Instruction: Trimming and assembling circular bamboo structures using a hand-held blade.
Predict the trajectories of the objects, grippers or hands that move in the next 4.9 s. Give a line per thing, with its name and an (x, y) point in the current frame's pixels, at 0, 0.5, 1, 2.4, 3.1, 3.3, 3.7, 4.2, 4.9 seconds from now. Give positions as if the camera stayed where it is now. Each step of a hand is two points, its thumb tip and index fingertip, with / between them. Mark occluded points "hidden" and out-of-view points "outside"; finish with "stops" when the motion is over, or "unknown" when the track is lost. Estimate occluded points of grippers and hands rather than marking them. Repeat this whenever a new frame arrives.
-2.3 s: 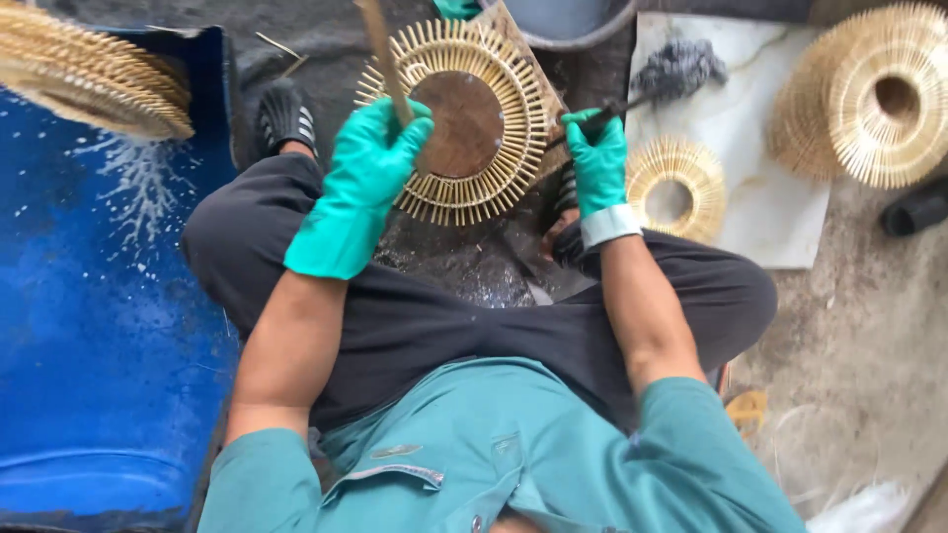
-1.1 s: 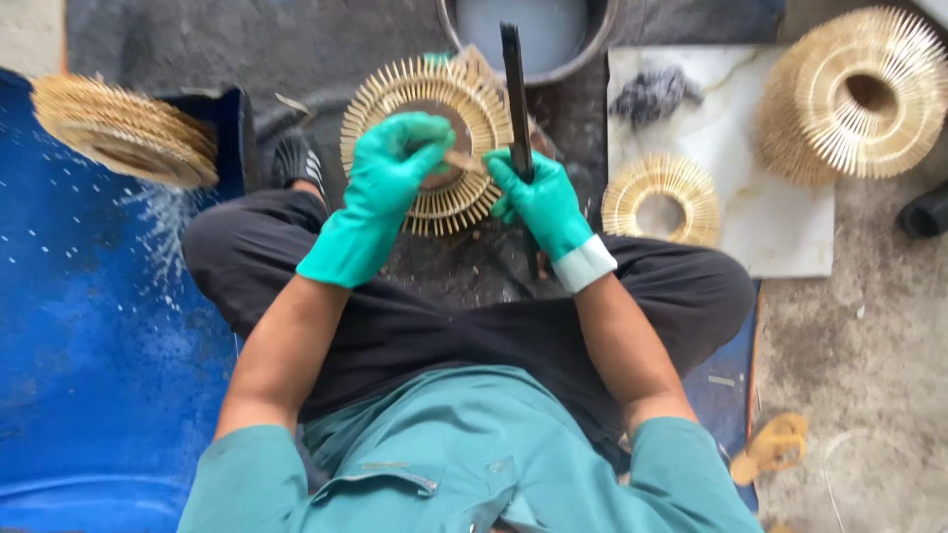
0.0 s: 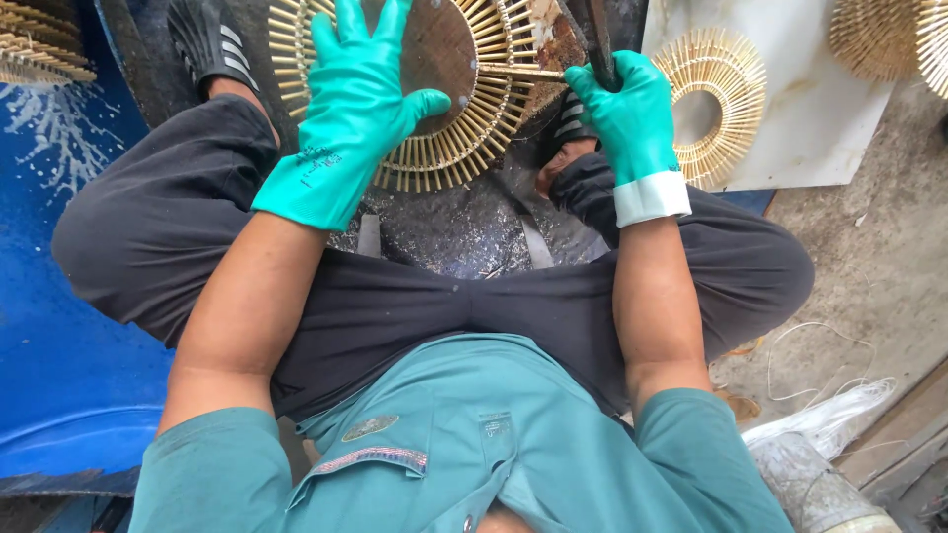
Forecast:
long dark metal blade: (598, 41) (587, 54) (591, 54) (620, 162) (591, 78) (628, 96) (650, 157) (637, 158) (598, 85)
flat bamboo stick: (560, 76) (553, 85) (555, 76) (482, 143) (548, 93) (555, 98) (506, 119) (508, 119) (565, 81)
left hand: (438, 105)/outside (430, 112)/outside (441, 107)/outside (431, 90)/(405, 29) (435, 91)/(412, 17) (435, 84)/(410, 22) (439, 80)/(412, 35) (409, 83)/(431, 32) (438, 105)/(434, 4)
right hand: (570, 72)/(585, 77) (560, 80)/(574, 88) (563, 71)/(578, 80) (520, 131)/(505, 115) (551, 91)/(563, 98) (581, 89)/(574, 85) (549, 111)/(536, 94) (550, 118)/(539, 104) (571, 70)/(592, 77)

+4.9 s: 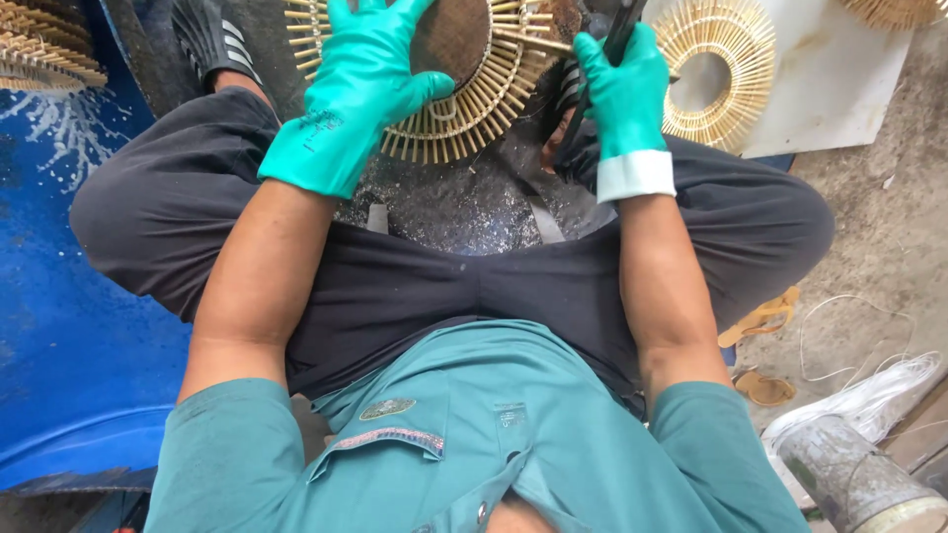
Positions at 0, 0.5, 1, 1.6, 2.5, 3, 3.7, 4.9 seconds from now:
long dark metal blade: (610, 53) (563, 178) (571, 158) (613, 37) (542, 193) (655, 37) (549, 186) (600, 29)
flat bamboo stick: (575, 52) (539, 153) (529, 161) (578, 32) (512, 170) (606, 53) (521, 205) (566, 21)
right hand: (581, 39)/(603, 45) (556, 144)/(532, 135) (559, 140)/(543, 124) (586, 41)/(612, 23) (538, 164)/(525, 140) (608, 40)/(645, 36) (547, 159)/(538, 134) (556, 18)/outside

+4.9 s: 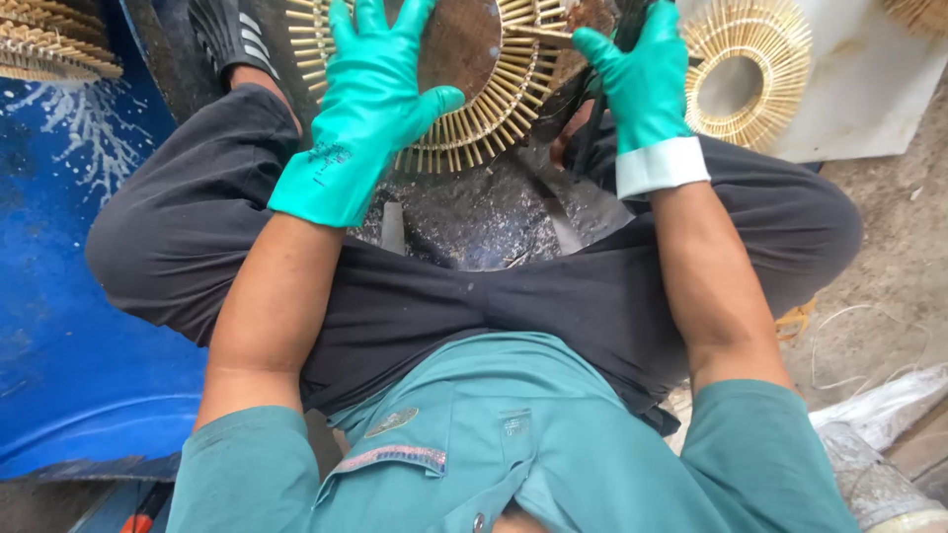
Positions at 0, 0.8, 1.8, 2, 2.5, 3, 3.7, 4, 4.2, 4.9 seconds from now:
spoked bamboo ring: (427, 41) (408, 59) (411, 49) (412, 43) (416, 42) (422, 42) (425, 43) (417, 50) stops
brown wooden disc: (431, 38) (414, 54) (418, 46) (417, 39) (421, 39) (426, 38) (429, 38) (424, 47) stops
long dark metal blade: (619, 52) (561, 208) (617, 56) (646, 47) (630, 46) (623, 39) (623, 50) (724, 63) (711, 161) (675, 162)
flat bamboo stick: (585, 41) (547, 225) (579, 59) (603, 37) (592, 39) (588, 34) (587, 43) (660, 50) (547, 126) (524, 131)
left hand: (450, 102)/outside (442, 108)/outside (440, 114)/outside (439, 112)/outside (433, 106)/outside (451, 94)/outside (448, 105)/outside (442, 94)/outside (449, 85)/(425, 2) (430, 86)/(431, 4)
right hand: (575, 39)/(634, 5) (544, 175)/(523, 158) (580, 52)/(613, 42) (604, 38)/(633, 31) (596, 36)/(626, 30) (589, 31)/(610, 10) (592, 36)/(617, 35) (673, 44)/(681, 24) (587, 120)/(580, 99) (563, 120)/(556, 109)

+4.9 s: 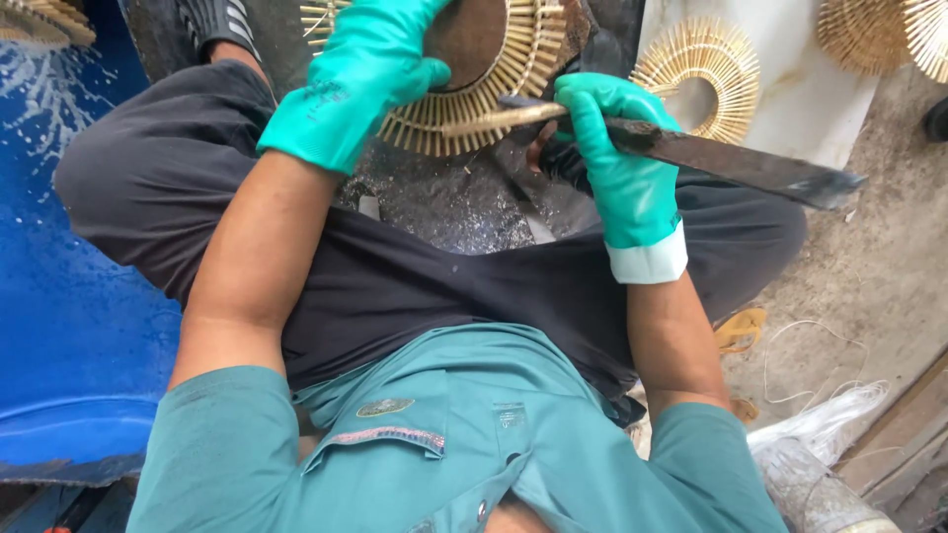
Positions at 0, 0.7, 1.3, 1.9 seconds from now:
flat bamboo stick: (541, 113) (563, 101) (535, 118) (557, 102)
left hand: (443, 70)/outside (436, 86)/outside (425, 84)/outside (417, 86)/(441, 9)
right hand: (580, 104)/(574, 93) (602, 94)/(599, 81) (570, 108)/(565, 95) (596, 93)/(592, 83)

